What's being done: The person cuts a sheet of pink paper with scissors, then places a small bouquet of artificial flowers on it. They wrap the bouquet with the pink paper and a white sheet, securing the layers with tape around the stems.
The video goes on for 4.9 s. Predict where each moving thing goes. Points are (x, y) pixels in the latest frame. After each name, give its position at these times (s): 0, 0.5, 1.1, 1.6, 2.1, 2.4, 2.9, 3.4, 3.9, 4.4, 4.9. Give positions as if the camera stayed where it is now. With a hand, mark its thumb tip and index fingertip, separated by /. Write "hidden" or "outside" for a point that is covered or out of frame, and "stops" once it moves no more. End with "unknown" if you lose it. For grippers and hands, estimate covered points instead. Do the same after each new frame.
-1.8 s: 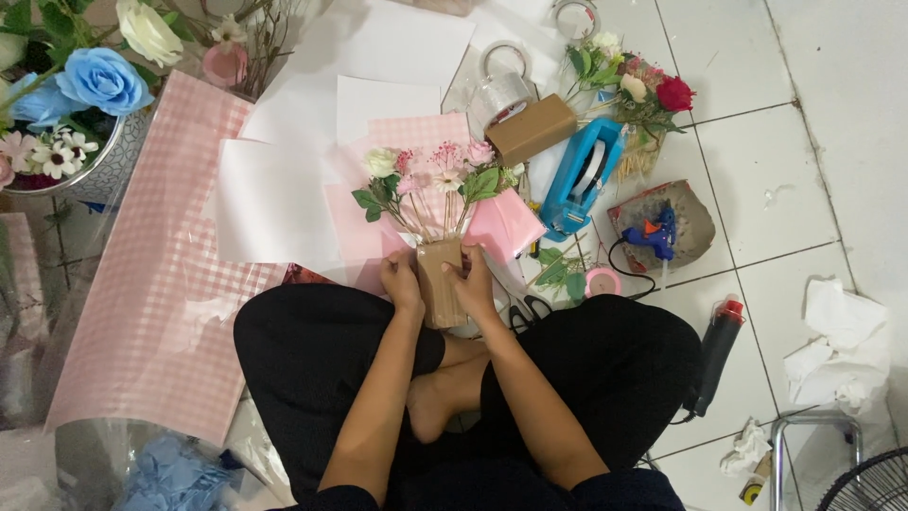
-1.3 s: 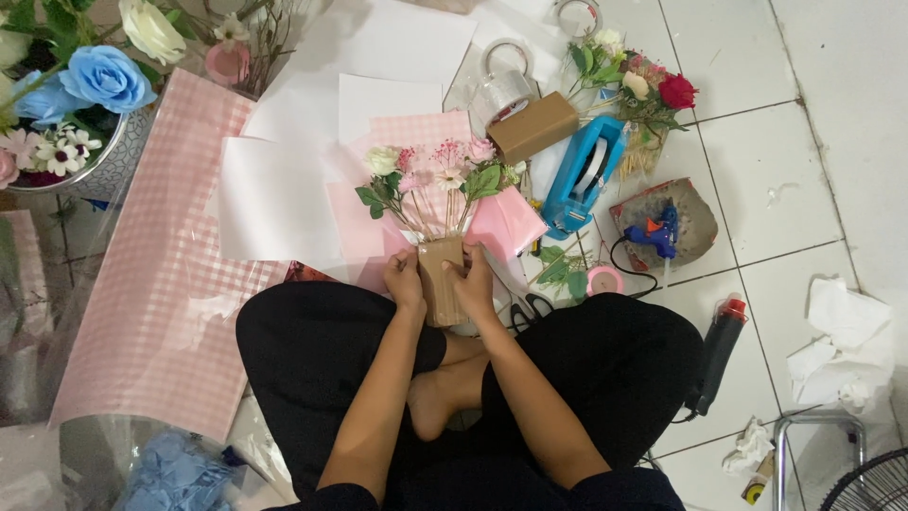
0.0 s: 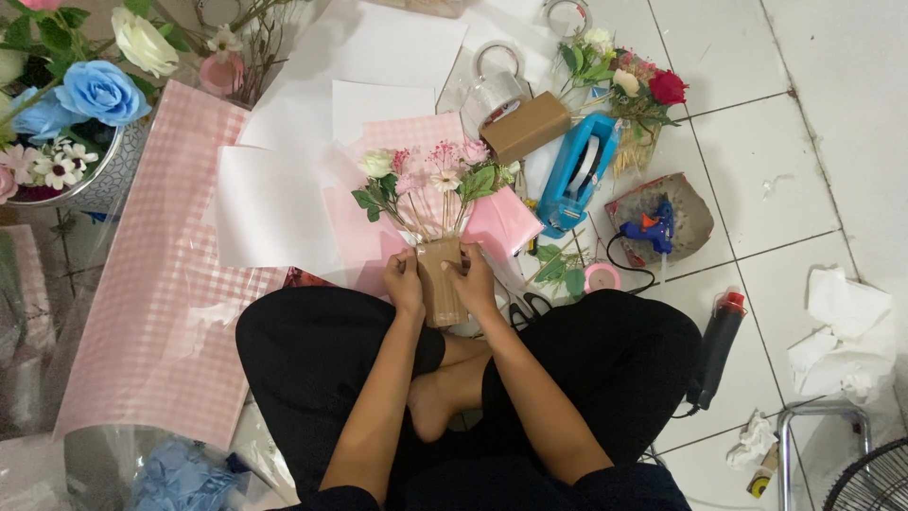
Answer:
left hand: (408, 248)/(412, 252) (411, 250)/(410, 251) (412, 248)/(413, 254) (433, 251)/(417, 253) (439, 254)/(418, 252) stops
right hand: (443, 261)/(457, 247) (446, 261)/(457, 247) (445, 262)/(457, 249) (444, 263)/(455, 249) (443, 260)/(453, 246) (442, 263)/(456, 246) (590, 202)/(585, 199) (573, 242)/(585, 231) (573, 228)/(570, 232) (577, 233)/(575, 235) (447, 254)/(415, 242)

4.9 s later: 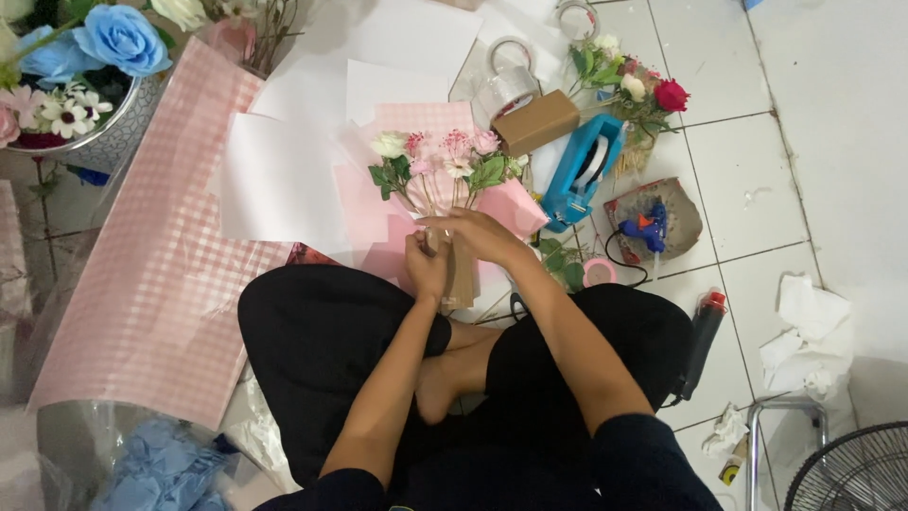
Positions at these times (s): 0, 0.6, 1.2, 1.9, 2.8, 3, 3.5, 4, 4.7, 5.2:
left hand: (446, 241)/(427, 237) (446, 242)/(426, 235) (445, 239)/(425, 240) (420, 233)/(425, 240) (425, 234)/(421, 236) (426, 234)/(421, 237) (432, 230)/(426, 231) (434, 225)/(428, 224) (434, 228)/(425, 225) (427, 231)/(423, 227)
right hand: (460, 237)/(429, 223) (441, 234)/(402, 238) (456, 232)/(448, 227) (458, 257)/(445, 231) (452, 267)/(445, 229) (437, 279)/(447, 226) (437, 276)/(453, 222) (443, 266)/(464, 216) (441, 263)/(466, 225) (439, 267)/(462, 227)

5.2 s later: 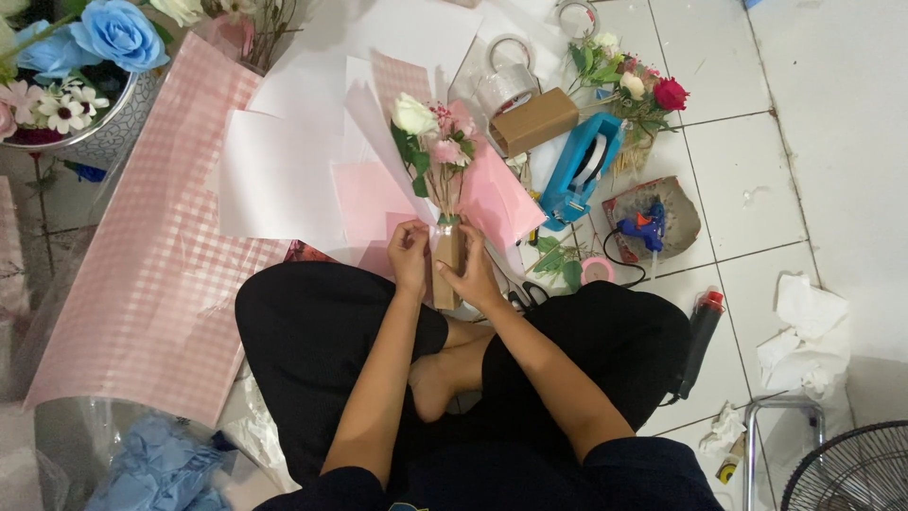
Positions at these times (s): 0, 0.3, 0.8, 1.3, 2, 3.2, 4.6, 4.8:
small artificial flower bouquet with brown base and paper wrap: (438, 183) (429, 184) (424, 190) (426, 189) (426, 192) (460, 169) stops
left hand: (426, 228)/(422, 223) (421, 235)/(423, 231) (411, 241)/(410, 236) (413, 243)/(412, 237) (413, 244)/(416, 238) (451, 252)/(443, 212) (448, 258)/(443, 220) (448, 258)/(443, 220)
right hand: (437, 264)/(461, 224) (430, 257)/(447, 222) (425, 272)/(427, 230) (426, 272)/(431, 230) (425, 272)/(431, 231) (454, 244)/(448, 224) (558, 134)/(559, 147) (559, 142)/(580, 124)

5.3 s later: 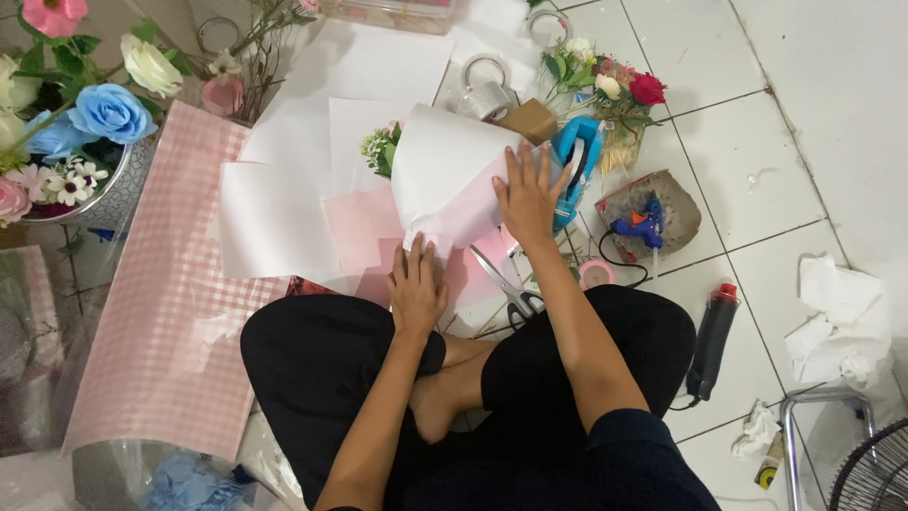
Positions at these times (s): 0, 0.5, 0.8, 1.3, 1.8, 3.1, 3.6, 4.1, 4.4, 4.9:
small artificial flower bouquet with brown base and paper wrap: (443, 196) (410, 184) (402, 205) (401, 207) (400, 205) (433, 200) stops
left hand: (439, 282)/(431, 245) (347, 258)/(362, 226) (343, 269)/(356, 244) (341, 269)/(353, 245) (340, 269)/(353, 244) (379, 268)/(395, 230) (382, 272)/(395, 233) (380, 275)/(393, 234) (380, 274)/(391, 240) (378, 273)/(390, 241)
right hand: (495, 175)/(507, 149) (534, 204)/(549, 182) (509, 214)/(520, 208) (480, 228)/(502, 217) (490, 221)/(509, 211) (562, 223)/(565, 223) (551, 225)/(551, 225) (406, 236)/(400, 225) (400, 230)/(395, 219) (400, 230)/(397, 219)

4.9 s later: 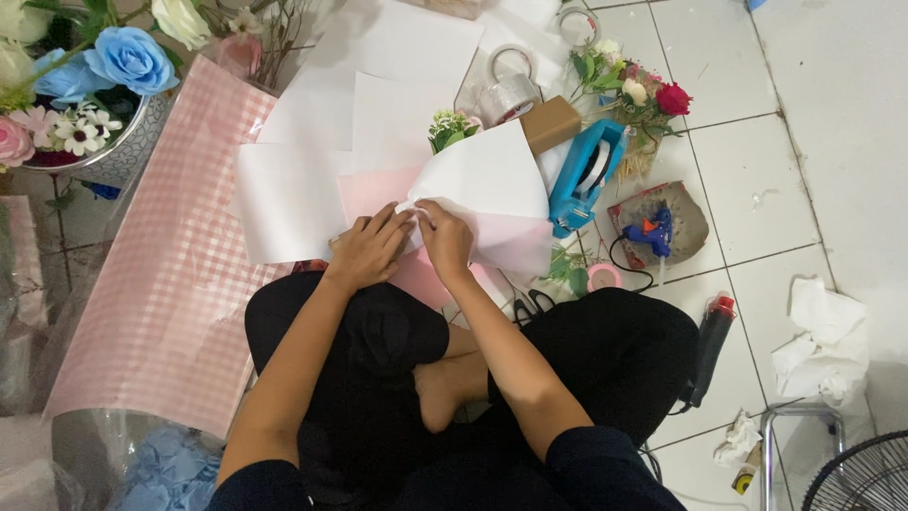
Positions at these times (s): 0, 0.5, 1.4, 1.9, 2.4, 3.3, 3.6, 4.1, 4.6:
small artificial flower bouquet with brown base and paper wrap: (455, 196) (456, 194) (453, 188) (454, 188) (450, 184) (448, 192) (450, 174) (477, 161) (436, 195)
left hand: (391, 258)/(407, 226) (394, 259)/(409, 227) (399, 252)/(408, 219) (397, 252)/(412, 220) (394, 249)/(409, 214) (395, 255)/(414, 213) (402, 245)/(417, 210) (461, 247)/(452, 212) (422, 236)/(415, 233)
right hand: (418, 216)/(416, 205) (417, 209)/(427, 207) (424, 216)/(433, 216) (423, 212)/(437, 212) (432, 234)/(421, 222) (431, 243)/(417, 217) (429, 250)/(427, 238) (469, 255)/(497, 215) (444, 264)/(463, 231)

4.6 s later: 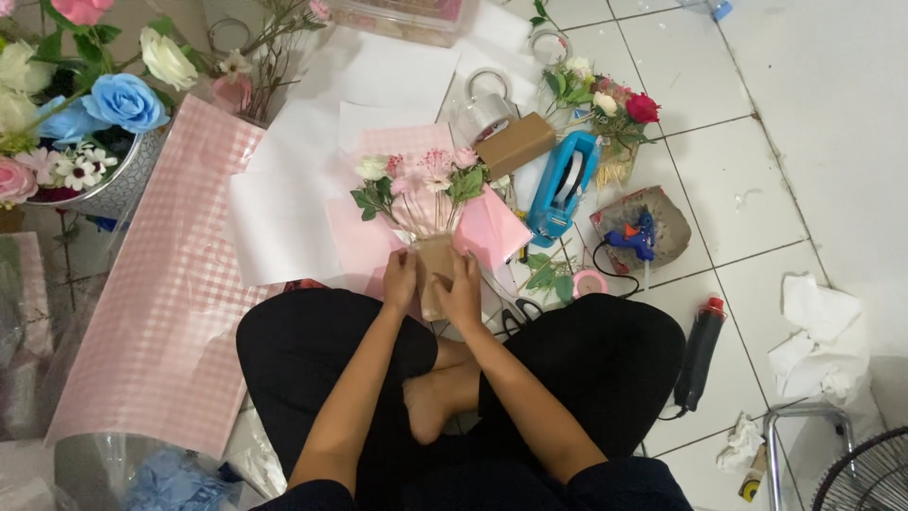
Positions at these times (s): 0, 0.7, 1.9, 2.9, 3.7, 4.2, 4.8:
small artificial flower bouquet with brown base and paper wrap: (424, 210) (422, 187) (400, 200) (406, 214) stops
left hand: (413, 251)/(407, 249) (444, 264)/(418, 244) (349, 247)/(370, 211) (431, 263)/(441, 229) (433, 267)/(441, 231) (439, 269)/(446, 233) (437, 272)/(445, 237)
right hand: (434, 277)/(451, 244) (425, 278)/(451, 235) (489, 241)/(488, 249) (489, 265)/(492, 269) (565, 224)/(569, 242) (561, 240)/(565, 239) (499, 237)/(509, 222)

